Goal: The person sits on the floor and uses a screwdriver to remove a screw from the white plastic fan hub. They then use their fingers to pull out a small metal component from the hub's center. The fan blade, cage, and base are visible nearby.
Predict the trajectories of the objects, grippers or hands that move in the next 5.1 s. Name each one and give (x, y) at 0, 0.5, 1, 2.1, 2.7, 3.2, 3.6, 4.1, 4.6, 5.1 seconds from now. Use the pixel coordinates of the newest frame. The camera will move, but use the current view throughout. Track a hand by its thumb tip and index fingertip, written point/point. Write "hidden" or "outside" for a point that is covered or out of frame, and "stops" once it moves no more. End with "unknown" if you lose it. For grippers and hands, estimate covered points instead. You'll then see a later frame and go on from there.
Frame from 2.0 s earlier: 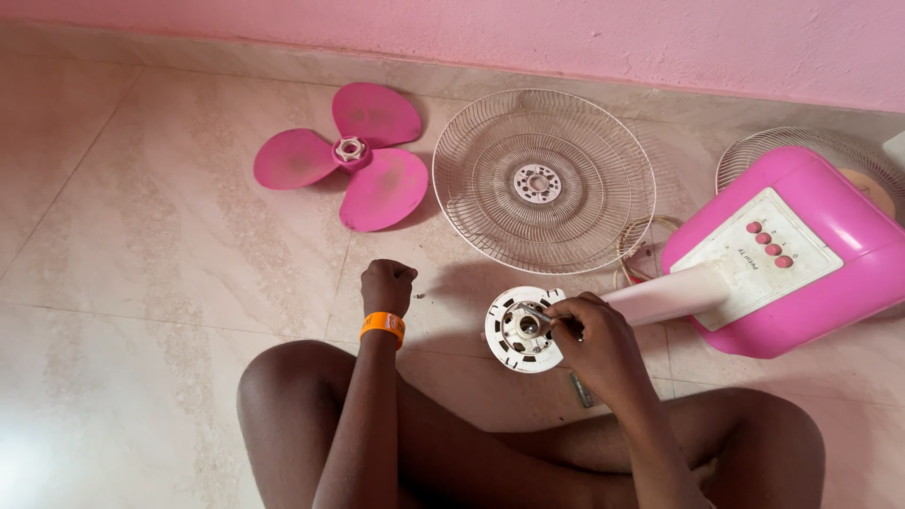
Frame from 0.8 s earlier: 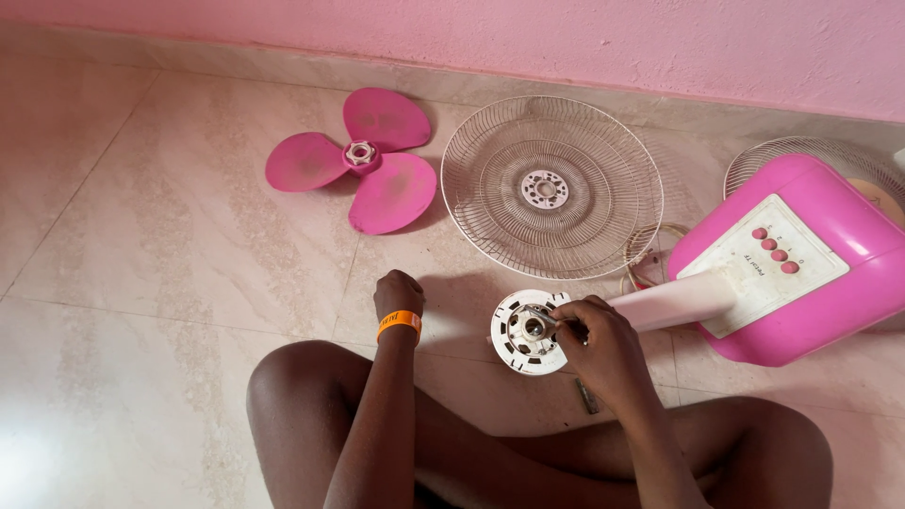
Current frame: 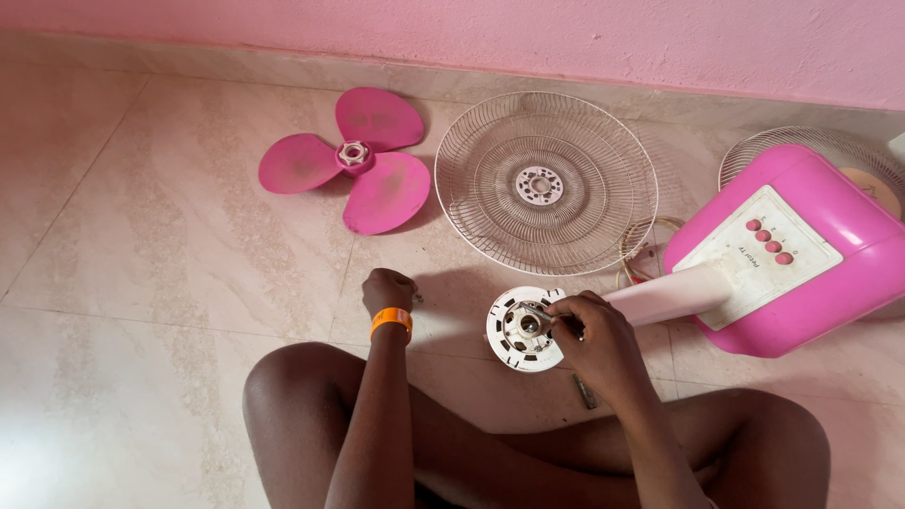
left hand: (410, 285)/(413, 287) (471, 278)/(468, 278) (520, 325)/(529, 306) stops
right hand: (556, 327)/(552, 311) (557, 325)/(553, 309) (555, 321)/(553, 307) (565, 320)/(570, 309) (553, 322)/(558, 314) (554, 323)/(559, 315) (551, 324)/(555, 316) (547, 325)/(548, 315) (538, 328)/(547, 313) (539, 329)/(540, 289)

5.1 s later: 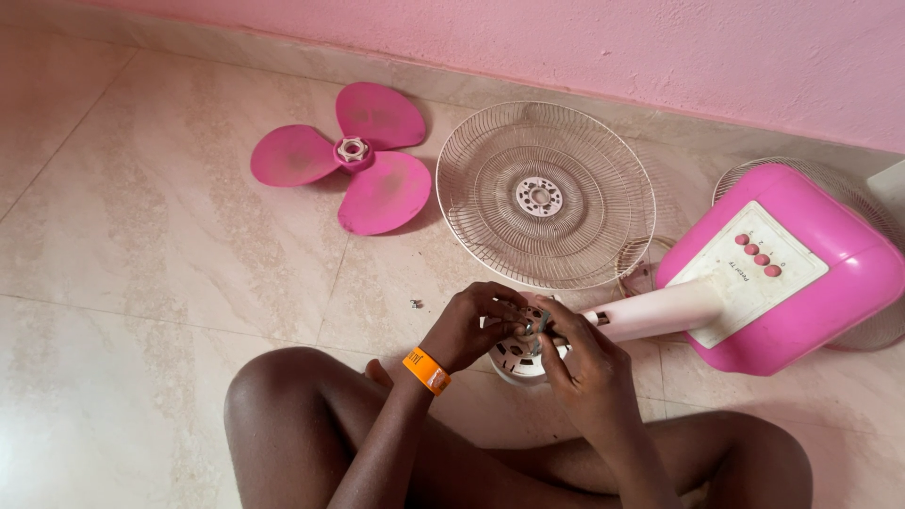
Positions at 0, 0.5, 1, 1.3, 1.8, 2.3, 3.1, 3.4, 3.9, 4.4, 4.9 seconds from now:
right hand: (539, 339)/(543, 298) (546, 333)/(551, 289) (544, 325)/(547, 304) (547, 325)/(551, 299) (551, 330)/(540, 309) (546, 330)/(548, 309) (533, 338)/(533, 319) (537, 335)/(537, 316) (530, 339)/(537, 317) (540, 333)/(548, 312) (540, 335)/(544, 312)

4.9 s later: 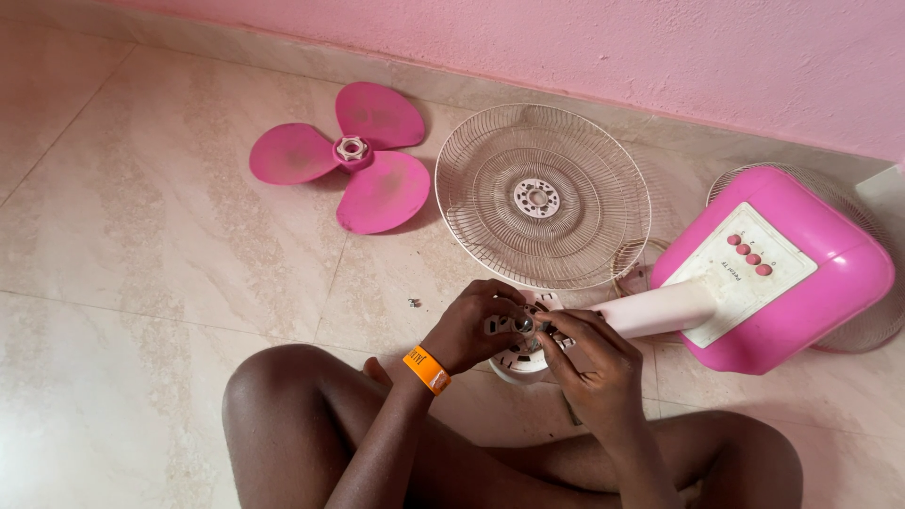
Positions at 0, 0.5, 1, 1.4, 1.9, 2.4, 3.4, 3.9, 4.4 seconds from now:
gray T-handle screwdriver: (546, 327) (540, 332) (534, 343) (504, 371) (471, 388) (473, 396) (513, 424) (572, 327) (569, 361)
right hand: (539, 337)/(543, 314) (539, 339)/(534, 318) (528, 343)/(521, 328) (514, 372)/(507, 360) (473, 403)/(467, 386) (486, 408)/(486, 405) (516, 436)/(500, 428) (585, 339)/(573, 338) (575, 369)/(566, 347)

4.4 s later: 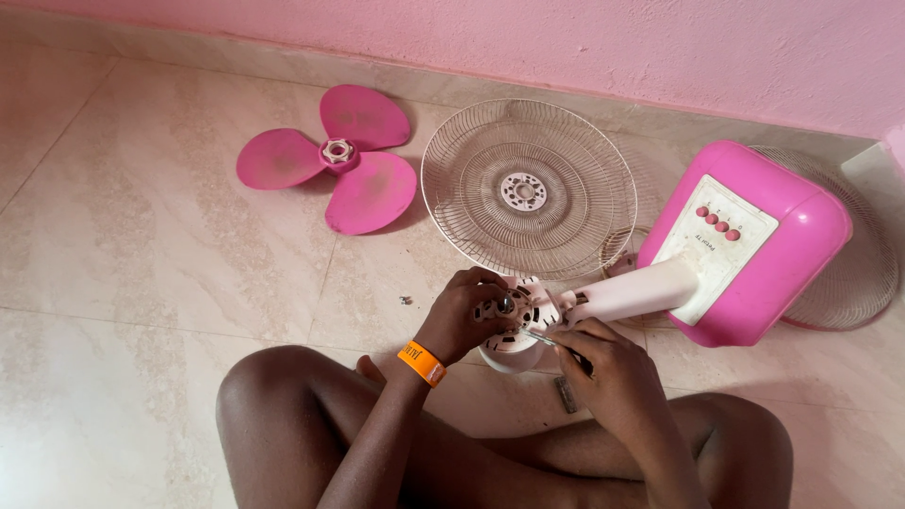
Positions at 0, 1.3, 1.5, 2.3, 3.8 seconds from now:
gray T-handle screwdriver: (554, 345) (538, 358) (531, 360) (536, 333) (561, 317)
right hand: (560, 353)/(550, 331) (540, 361)/(536, 347) (534, 362)/(527, 349) (551, 347)/(549, 334) (565, 318)/(559, 310)

